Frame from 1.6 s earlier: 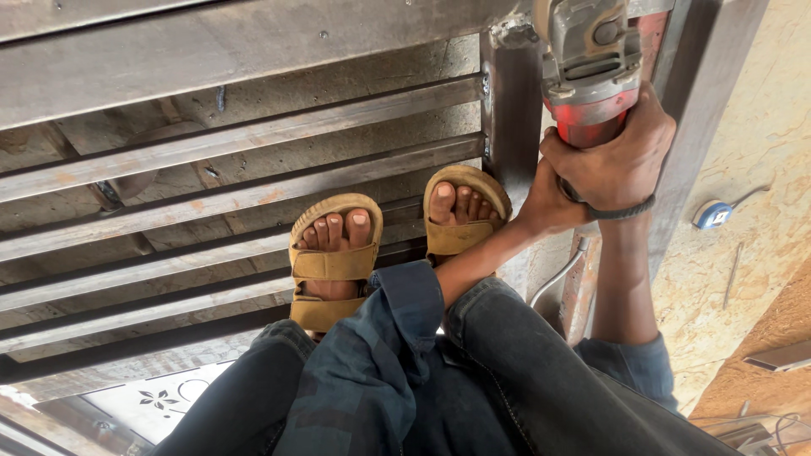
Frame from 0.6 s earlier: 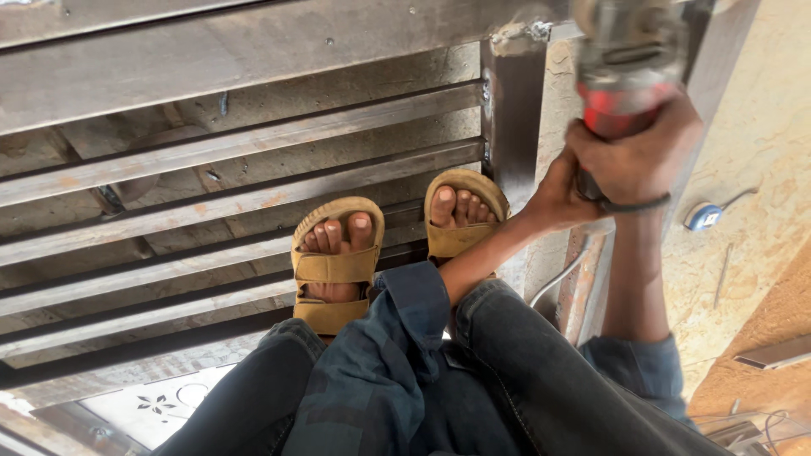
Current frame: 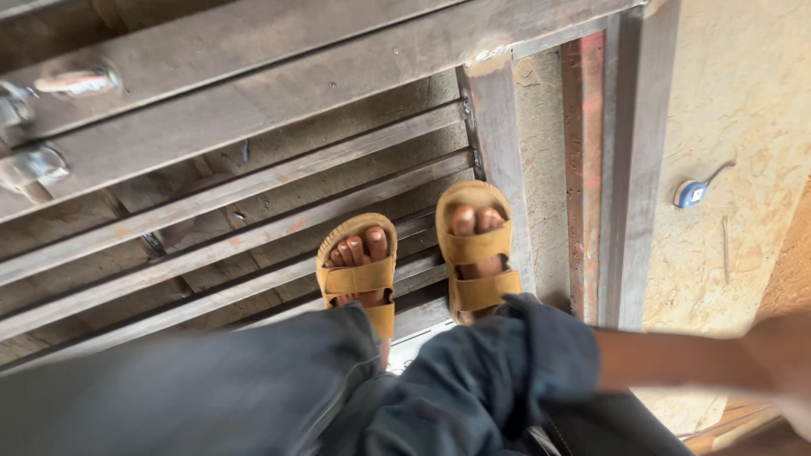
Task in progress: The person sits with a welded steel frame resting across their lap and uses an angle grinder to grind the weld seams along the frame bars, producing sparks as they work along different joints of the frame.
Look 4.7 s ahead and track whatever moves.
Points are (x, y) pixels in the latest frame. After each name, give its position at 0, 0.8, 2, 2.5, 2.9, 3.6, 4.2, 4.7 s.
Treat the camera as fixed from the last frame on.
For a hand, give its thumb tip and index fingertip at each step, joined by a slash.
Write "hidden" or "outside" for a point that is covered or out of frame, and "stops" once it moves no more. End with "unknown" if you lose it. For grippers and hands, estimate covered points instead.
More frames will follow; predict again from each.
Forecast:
red and grey angle grinder: hidden hidden (576, 54) (592, 74) (614, 89) (537, 78) (511, 89) (505, 87)
left hand: (803, 429)/outside outside (613, 160)/(573, 94) (627, 186)/(611, 106) (645, 183)/(652, 111) (543, 189)/(556, 114) (527, 206)/(542, 138) (523, 202)/(534, 141)

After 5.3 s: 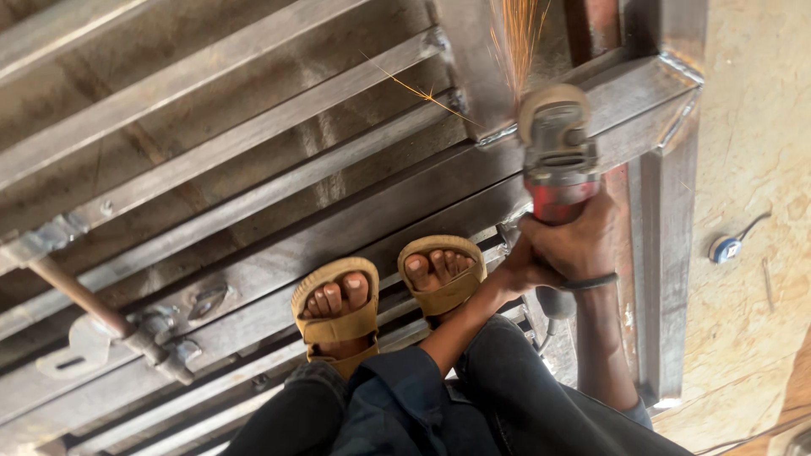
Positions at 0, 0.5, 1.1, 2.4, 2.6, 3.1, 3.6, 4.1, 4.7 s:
left hand: (574, 289)/(577, 223) (577, 287)/(558, 226) (586, 290)/(564, 226) (588, 285)/(567, 222) (589, 282)/(569, 222) (586, 282)/(567, 221) (573, 282)/(562, 224) (574, 281)/(561, 222) (579, 281)/(569, 224)

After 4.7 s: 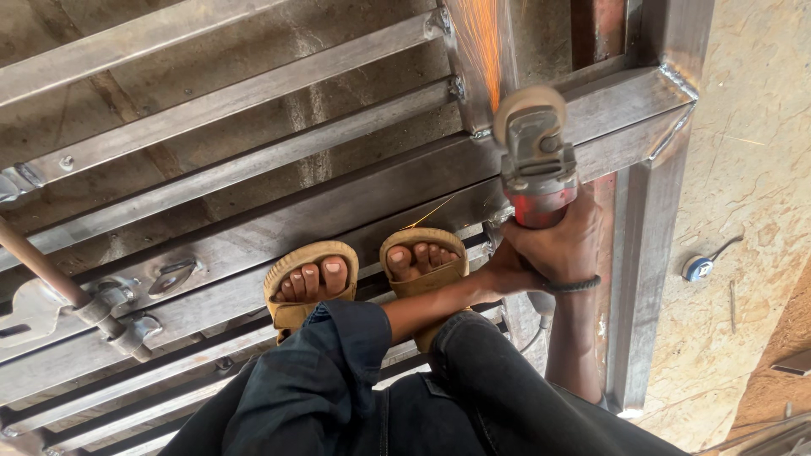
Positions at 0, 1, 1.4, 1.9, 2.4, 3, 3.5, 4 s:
red and grey angle grinder: (541, 189) (558, 179) (557, 183) (557, 186) (544, 193) (554, 184) (562, 183) (555, 191)

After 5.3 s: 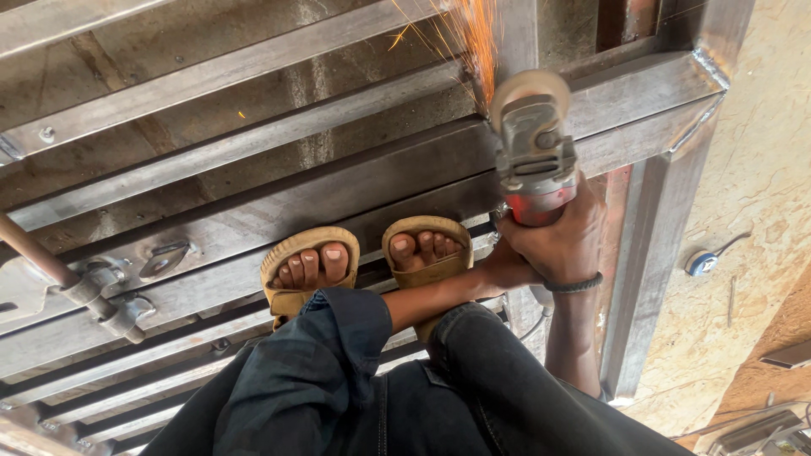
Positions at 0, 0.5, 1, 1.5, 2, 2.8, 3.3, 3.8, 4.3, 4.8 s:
red and grey angle grinder: (540, 185) (545, 183) (551, 181) (542, 186) (557, 179) (564, 181) (575, 171) (581, 171) (566, 175) (555, 178)
left hand: (562, 280)/(559, 220) (560, 278)/(559, 224) (565, 276)/(563, 222) (564, 275)/(560, 220) (569, 273)/(561, 213) (579, 272)/(580, 213) (574, 276)/(572, 218) (570, 276)/(578, 228) (568, 275)/(572, 225) (570, 273)/(574, 223)
right hand: (503, 213)/(543, 168) (503, 213)/(547, 171) (508, 211)/(550, 170) (506, 210)/(548, 168) (519, 208)/(558, 174) (527, 207)/(564, 175) (531, 201)/(569, 169) (533, 199)/(578, 167) (524, 205)/(562, 170) (519, 207)/(556, 170)

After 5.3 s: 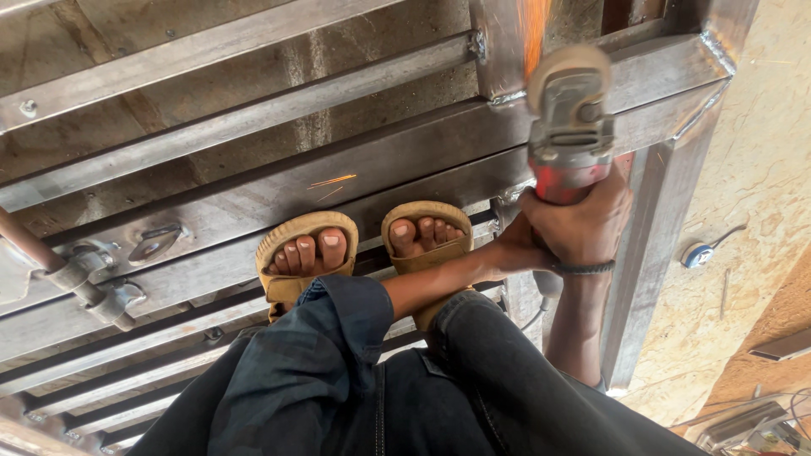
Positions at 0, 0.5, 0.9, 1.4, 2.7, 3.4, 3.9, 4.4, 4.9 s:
red and grey angle grinder: (570, 162) (579, 157) (577, 159) (553, 169) (550, 167) (540, 172) (560, 162) (561, 164) (542, 172)
right hand: (525, 189)/(567, 155) (528, 184)/(577, 152) (526, 184)/(575, 149) (508, 196)/(553, 154) (510, 194)/(557, 150) (504, 198)/(548, 147) (511, 190)/(561, 149) (513, 192)/(559, 147) (506, 199)/(546, 153)

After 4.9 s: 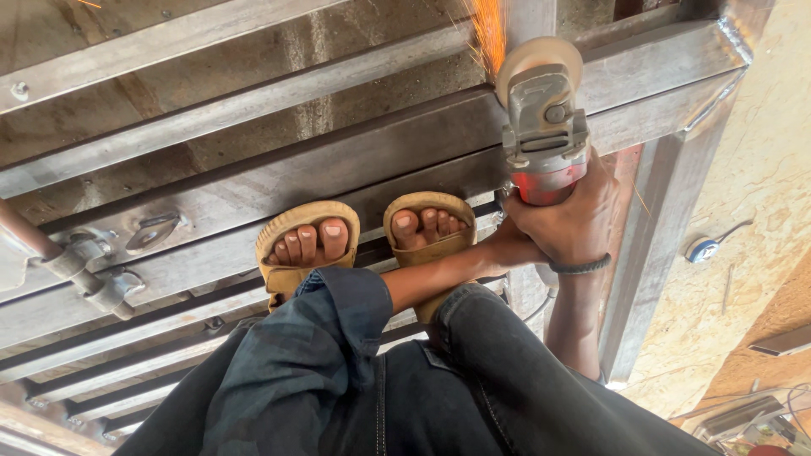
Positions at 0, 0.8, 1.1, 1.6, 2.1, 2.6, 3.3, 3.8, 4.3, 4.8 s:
red and grey angle grinder: (547, 163) (602, 146) (595, 146) (582, 149) (594, 152) (592, 156) (596, 154) (585, 160) (601, 153) (596, 155)
left hand: (566, 258)/(568, 205) (572, 260)/(586, 222) (574, 260)/(587, 217) (576, 260)/(578, 202) (577, 263)/(586, 212) (580, 258)/(585, 203) (580, 258)/(585, 200) (584, 262)/(591, 207) stops
right hand: (511, 191)/(553, 143) (549, 171)/(595, 151) (541, 172)/(584, 141) (535, 175)/(578, 144) (539, 177)/(580, 147) (541, 183)/(577, 156) (542, 180)/(579, 154) (540, 185)/(580, 155) (545, 179)/(587, 150) (543, 178)/(583, 157)

